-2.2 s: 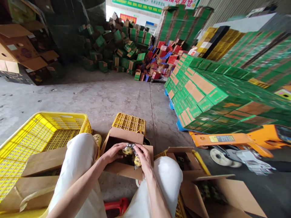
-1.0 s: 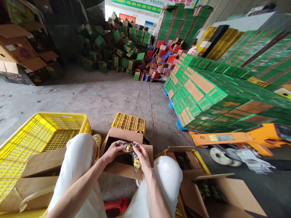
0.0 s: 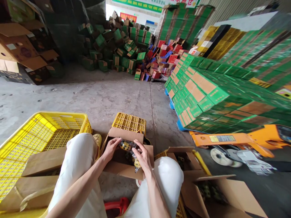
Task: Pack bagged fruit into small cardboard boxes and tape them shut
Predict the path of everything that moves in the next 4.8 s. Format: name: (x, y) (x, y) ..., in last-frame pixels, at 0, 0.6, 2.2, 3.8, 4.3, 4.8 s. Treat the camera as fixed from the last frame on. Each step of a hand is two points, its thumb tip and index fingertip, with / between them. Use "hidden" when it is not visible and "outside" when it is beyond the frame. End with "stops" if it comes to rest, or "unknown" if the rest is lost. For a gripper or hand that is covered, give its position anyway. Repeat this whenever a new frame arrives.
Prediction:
bagged yellow spotted fruit: (137, 163) (134, 166) (128, 149) (131, 149) (128, 149) (127, 152)
left hand: (122, 139)/(121, 143) (126, 145)/(125, 140) (128, 147)/(129, 148) (128, 148)/(128, 146) (124, 141)/(119, 146) (126, 145)/(123, 148)
right hand: (133, 148)/(134, 142) (128, 151)/(128, 152) (132, 148)/(132, 146) (136, 145)/(135, 148) unknown

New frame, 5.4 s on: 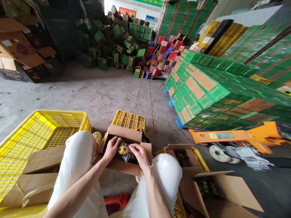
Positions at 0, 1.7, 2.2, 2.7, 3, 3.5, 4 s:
right hand: (129, 146)/(128, 147) (128, 148)/(126, 150) (127, 153)/(124, 155) (130, 145)/(127, 145) (133, 144)/(132, 143) (133, 143)/(131, 143) (126, 158)/(126, 156)

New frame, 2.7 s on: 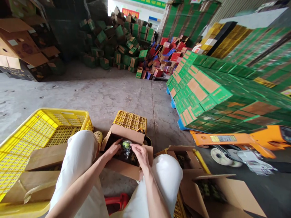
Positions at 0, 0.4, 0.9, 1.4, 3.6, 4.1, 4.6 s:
bagged green fruit: (126, 147) (128, 146) (127, 147) (121, 146) (120, 154) stops
left hand: (122, 148)/(125, 141) (127, 142)/(127, 141) (126, 141)/(125, 144) (121, 139)/(119, 138) (127, 141)/(126, 146) (124, 139)/(124, 142) (125, 143)/(126, 139)
right hand: (131, 146)/(128, 145) (134, 144)/(133, 144) (134, 144)/(132, 143) (127, 159)/(127, 157) (132, 148)/(129, 144) (134, 144)/(133, 142) (133, 146)/(134, 141)

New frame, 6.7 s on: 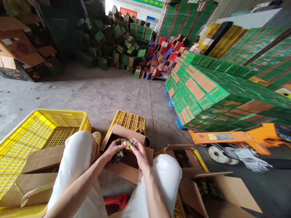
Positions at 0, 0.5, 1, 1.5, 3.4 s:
bagged green fruit: (119, 155) (118, 157) (117, 156) (123, 161) (124, 162)
bagged yellow spotted fruit: (128, 145) (128, 147) (133, 148) stops
left hand: (127, 145)/(127, 142) (127, 149)/(127, 143) (125, 145)/(130, 145) (134, 151)/(132, 145) (130, 148)/(129, 143)
right hand: (131, 145)/(133, 137) (134, 149)/(133, 145) (138, 147)/(138, 144) (137, 148)/(139, 139) (140, 150)/(137, 139)

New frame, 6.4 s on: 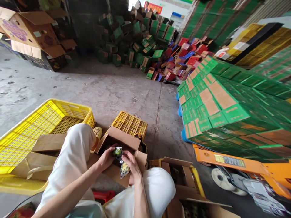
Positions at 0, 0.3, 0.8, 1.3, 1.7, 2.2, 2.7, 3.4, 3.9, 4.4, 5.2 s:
bagged yellow spotted fruit: (125, 168) (126, 165) (128, 167) (126, 165) (127, 165) (128, 163) (128, 165) (131, 164) (128, 163) (126, 166) (128, 163)
right hand: (122, 155)/(121, 153) (124, 154)/(124, 155) (126, 154)/(124, 152) (126, 153)/(125, 151) (127, 154)/(126, 150) (128, 152)/(128, 149) (127, 152)/(128, 155) (132, 151)/(132, 155) (130, 150)/(127, 148) (124, 155)/(124, 149) (129, 151)/(128, 145)

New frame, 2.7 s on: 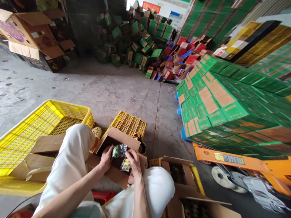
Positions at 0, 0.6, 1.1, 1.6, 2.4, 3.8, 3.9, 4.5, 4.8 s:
bagged green fruit: (118, 151) (121, 152) (121, 149) (122, 149) (121, 150) (118, 162) (120, 162) (116, 162) (118, 161)
bagged yellow spotted fruit: (127, 164) (130, 163) (128, 163) (125, 165) (128, 163) (131, 160) (130, 158) (124, 158) (127, 157)
left hand: (115, 145)/(114, 146) (118, 145)/(117, 147) (119, 148)/(118, 144) (120, 150)/(120, 145) (120, 150)/(120, 144) (123, 151)/(126, 153) (125, 155)/(126, 152) (121, 150)/(125, 153) (122, 151)/(123, 150)
right hand: (127, 151)/(127, 155) (131, 150)/(131, 155) (129, 149)/(126, 148) (123, 154)/(124, 149) (128, 151)/(128, 145) (140, 147)/(133, 141) (141, 147)/(134, 141) (131, 151)/(129, 143) (133, 148)/(133, 147)

